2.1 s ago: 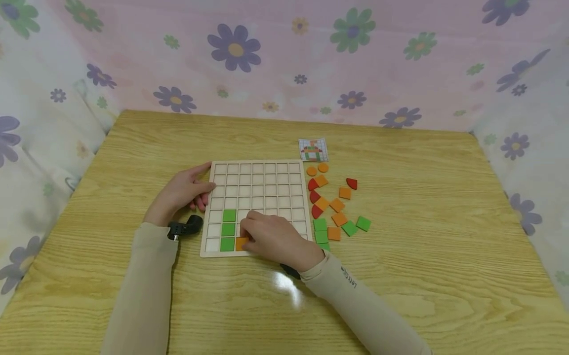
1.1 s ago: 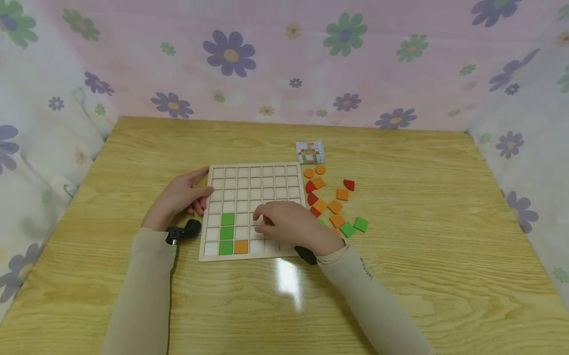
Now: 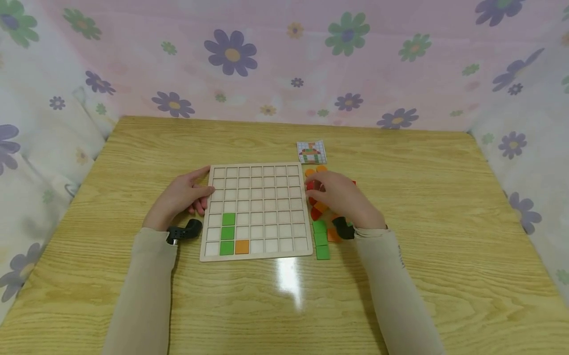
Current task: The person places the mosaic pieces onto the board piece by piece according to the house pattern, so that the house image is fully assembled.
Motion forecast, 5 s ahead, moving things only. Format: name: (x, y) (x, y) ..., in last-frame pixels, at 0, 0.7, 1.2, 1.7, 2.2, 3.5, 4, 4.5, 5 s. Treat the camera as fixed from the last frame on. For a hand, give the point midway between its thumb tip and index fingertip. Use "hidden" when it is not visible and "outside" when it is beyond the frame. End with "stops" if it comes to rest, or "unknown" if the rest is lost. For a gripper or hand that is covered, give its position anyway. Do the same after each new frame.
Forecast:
orange square tile: hidden (319, 182) (319, 183) (319, 186) (320, 187) (298, 192) (277, 205) (263, 227) (257, 236)
right hand: (311, 191) (320, 185) (324, 185) (325, 187) (326, 189) (299, 191) (279, 202) (266, 227) (259, 236)

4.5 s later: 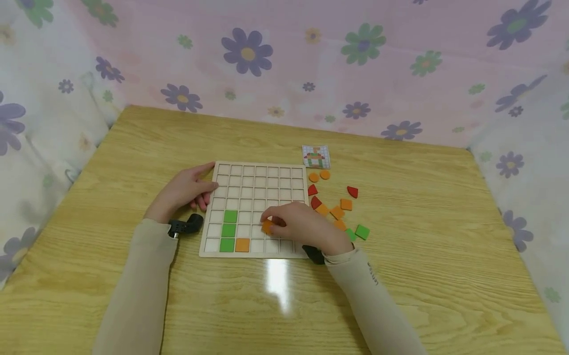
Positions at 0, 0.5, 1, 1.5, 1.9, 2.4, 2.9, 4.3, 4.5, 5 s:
orange square tile: (268, 227) (262, 236) (259, 242) (257, 243) stops
right hand: (270, 227) (263, 236) (259, 244) (261, 243) (261, 243) (259, 242) (273, 227) (324, 229) stops

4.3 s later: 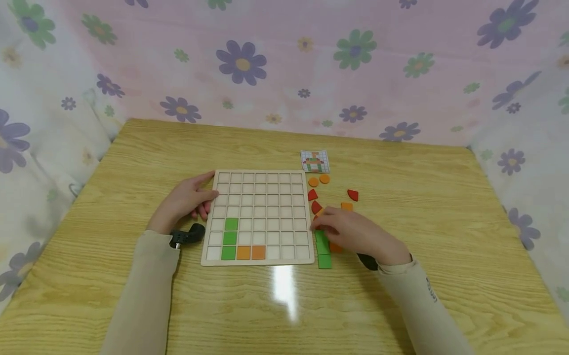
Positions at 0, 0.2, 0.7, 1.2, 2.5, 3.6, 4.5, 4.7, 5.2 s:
green square tile: (321, 237) (321, 236) (322, 236) (323, 234) (320, 221) (293, 235) (278, 249) stops
right hand: (324, 233) (327, 236) (326, 237) (328, 238) (319, 227) (295, 238) (282, 251) stops

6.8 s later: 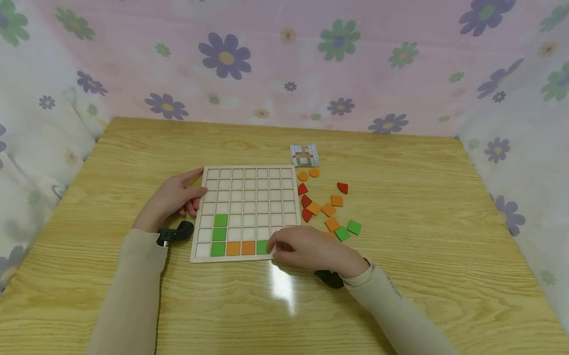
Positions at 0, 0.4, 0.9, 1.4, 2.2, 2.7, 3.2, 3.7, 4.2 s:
green square tile: hidden hidden (312, 243) (312, 243) (309, 238) (309, 237) (309, 234) (303, 225) (292, 227)
right hand: (276, 255) (289, 246) (313, 226) (319, 234) (315, 239) (318, 241) (310, 238) (305, 226) (295, 226)

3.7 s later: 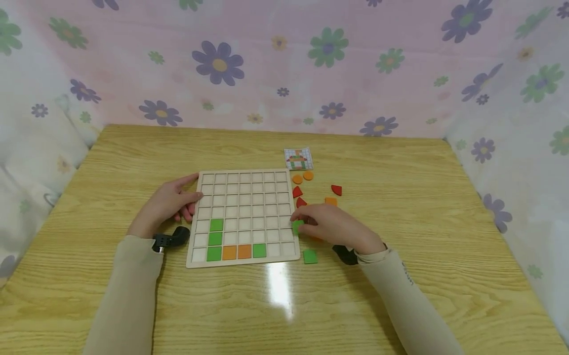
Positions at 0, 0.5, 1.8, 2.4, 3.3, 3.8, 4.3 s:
green square tile: (298, 227) (287, 228) (261, 233) stops
right hand: (300, 228) (290, 228) (267, 234) (264, 237) (265, 238) (273, 240) (285, 244)

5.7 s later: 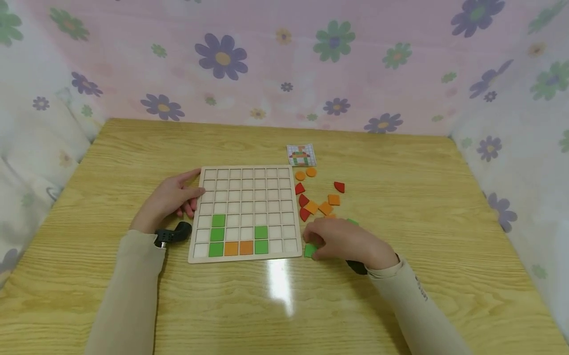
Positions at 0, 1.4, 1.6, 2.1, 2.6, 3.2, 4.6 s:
green square tile: (310, 250) (300, 228) (292, 228) (275, 225) (267, 220) (263, 217) (260, 219)
right hand: (315, 252) (302, 233) (296, 231) (281, 226) (274, 221) (270, 218) (264, 219)

